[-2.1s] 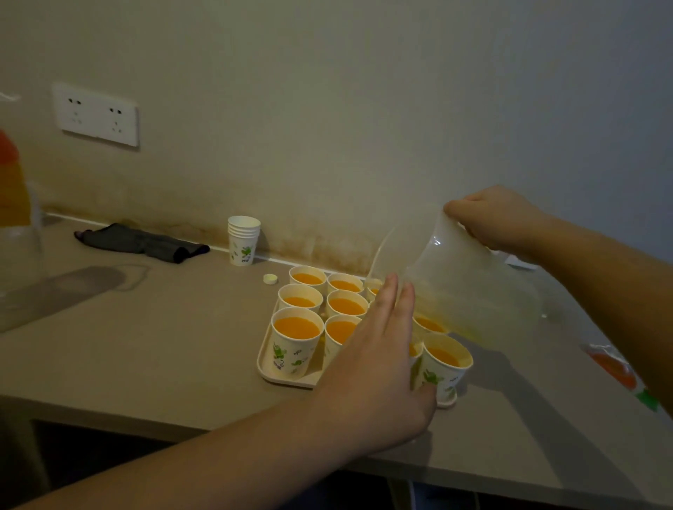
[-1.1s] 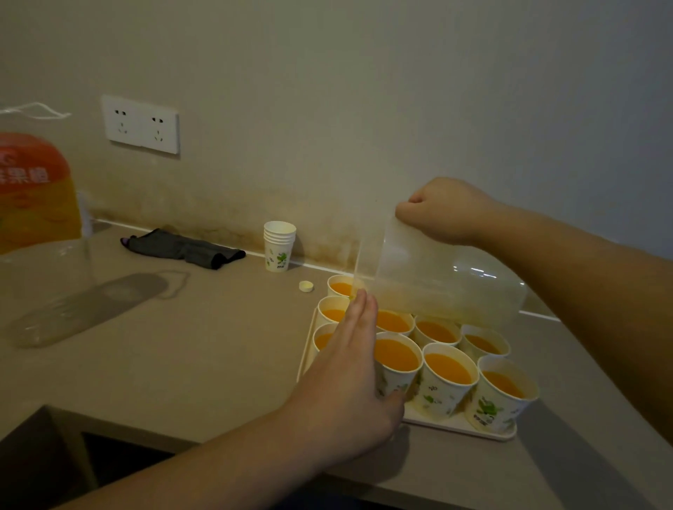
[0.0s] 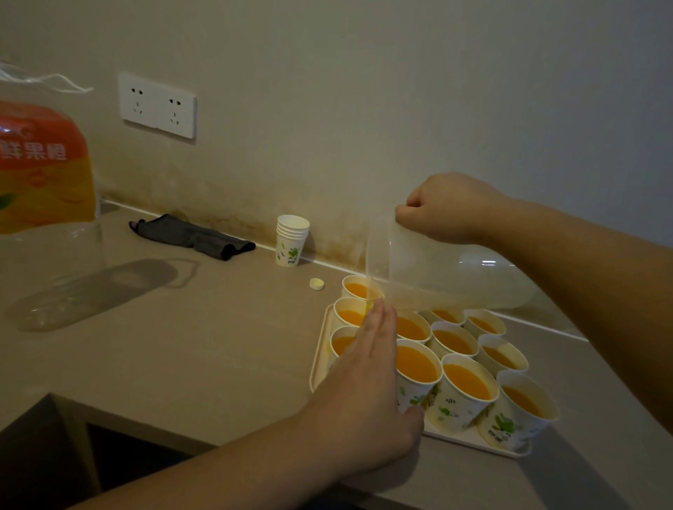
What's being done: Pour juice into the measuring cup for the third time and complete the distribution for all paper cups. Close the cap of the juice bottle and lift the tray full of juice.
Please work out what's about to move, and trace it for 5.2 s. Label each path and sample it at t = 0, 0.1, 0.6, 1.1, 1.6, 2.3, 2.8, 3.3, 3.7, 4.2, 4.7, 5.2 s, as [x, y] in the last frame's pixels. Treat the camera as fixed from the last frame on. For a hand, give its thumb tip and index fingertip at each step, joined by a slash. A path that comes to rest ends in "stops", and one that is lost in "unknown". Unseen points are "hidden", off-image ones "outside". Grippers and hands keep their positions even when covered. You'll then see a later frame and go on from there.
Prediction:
clear plastic measuring jug: [446, 266] [445, 264] [434, 257] [418, 256] [415, 258] [455, 239] [474, 218] [491, 226] [484, 245] [470, 269] [470, 262] [470, 262]
left hand: [430, 403]/[396, 293] [430, 403]/[396, 293] [429, 399]/[395, 291] [421, 394]/[392, 292] [420, 392]/[390, 291] [418, 314]/[389, 219] [459, 215]/[415, 173] [497, 217]/[474, 187] [508, 241]/[458, 205] [479, 272]/[447, 240] [447, 245]/[422, 211] [282, 246]/[281, 216]
right hand: [400, 204]/[431, 226] [396, 206]/[427, 228] [379, 200]/[411, 220] [370, 198]/[405, 216] [373, 202]/[411, 216] [431, 174]/[455, 203] [534, 171]/[536, 187] [554, 190]/[542, 208] [547, 213]/[524, 219] [523, 245]/[506, 250] [521, 213]/[520, 203] [316, 232]/[314, 208]

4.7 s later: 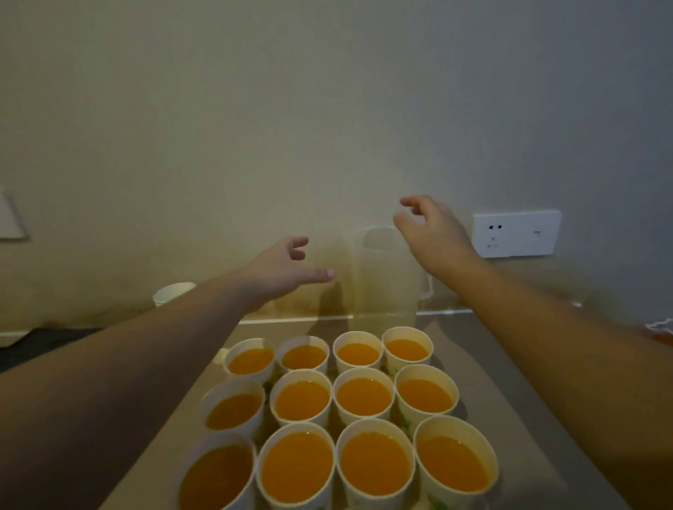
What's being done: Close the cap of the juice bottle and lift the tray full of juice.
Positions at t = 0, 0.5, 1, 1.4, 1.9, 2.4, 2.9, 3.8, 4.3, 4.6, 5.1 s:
white bottle cap: [221, 355] [221, 355] [221, 355] [212, 361] outside outside outside outside outside outside outside
left hand: [335, 271]/[307, 237] [106, 354]/[106, 311] [145, 387]/[148, 342] [132, 386]/[140, 355] outside outside outside outside outside outside outside
right hand: [399, 209]/[401, 196] [145, 320]/[146, 287] [213, 358]/[200, 334] [213, 362]/[210, 356] outside outside outside outside outside outside outside

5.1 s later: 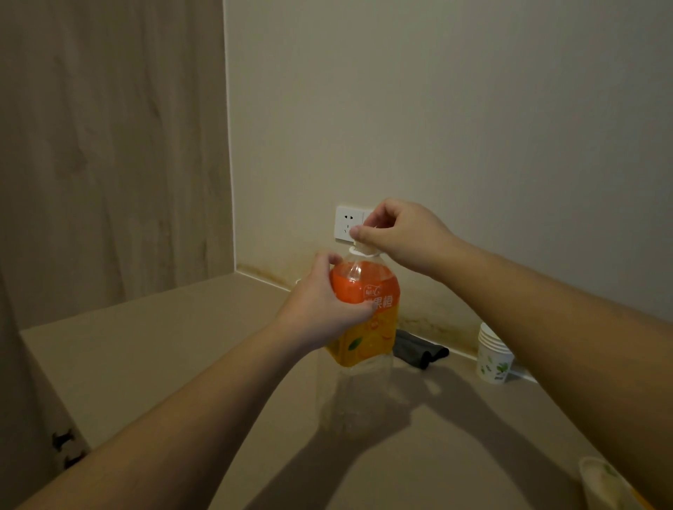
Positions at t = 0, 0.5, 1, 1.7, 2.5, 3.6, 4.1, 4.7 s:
white bottle cap: [363, 234] [364, 234] [371, 237] [375, 238] [390, 237] hidden hidden [518, 248]
juice bottle with orange label: [360, 341] [363, 342] [368, 342] [374, 342] [392, 340] [415, 340] [420, 341] [499, 348]
left hand: [381, 306]/[345, 257] [385, 307]/[347, 257] [388, 305]/[351, 256] [397, 305]/[354, 254] [419, 297]/[370, 254] [440, 301]/[393, 254] [455, 299]/[399, 256] [523, 340]/[457, 282]
right hand: [352, 225]/[364, 227] [352, 224]/[368, 228] [359, 229]/[361, 215] [365, 231]/[361, 221] [381, 229]/[398, 238] [401, 229]/[408, 240] [416, 230]/[419, 241] [483, 274]/[530, 245]

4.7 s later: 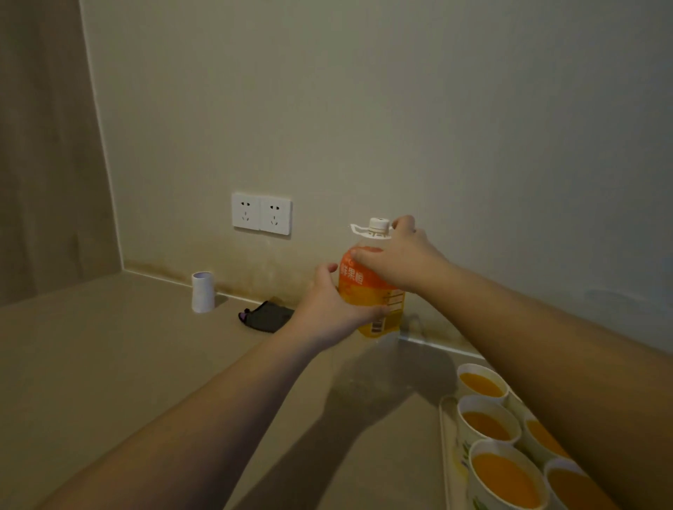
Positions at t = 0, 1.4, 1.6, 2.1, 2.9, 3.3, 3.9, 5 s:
white bottle cap: [379, 225] [525, 230] [540, 229] [548, 231] stops
juice bottle with orange label: [370, 315] [507, 304] [521, 305] [531, 307] stops
white tray of paper cups: [531, 457] [531, 457] [531, 457] [531, 457] [531, 457] [531, 457] [555, 474] [531, 465]
left hand: [385, 305]/[336, 260] [503, 300]/[482, 258] [518, 301]/[496, 259] [528, 310]/[496, 262] [478, 374]/[426, 373] [469, 377]/[425, 410] [438, 436]/[444, 442] [427, 436]/[424, 434]
right hand: [352, 250]/[393, 222] [529, 293]/[540, 258] [548, 293]/[559, 270] [549, 305]/[572, 262] outside outside outside outside

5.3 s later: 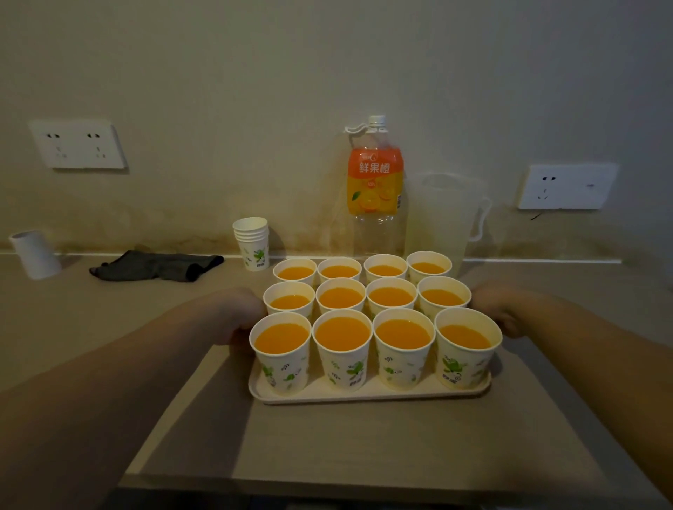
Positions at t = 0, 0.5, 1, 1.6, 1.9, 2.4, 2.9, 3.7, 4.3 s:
white tray of paper cups: [368, 329] [290, 324] [210, 318] [77, 338] outside outside outside outside outside

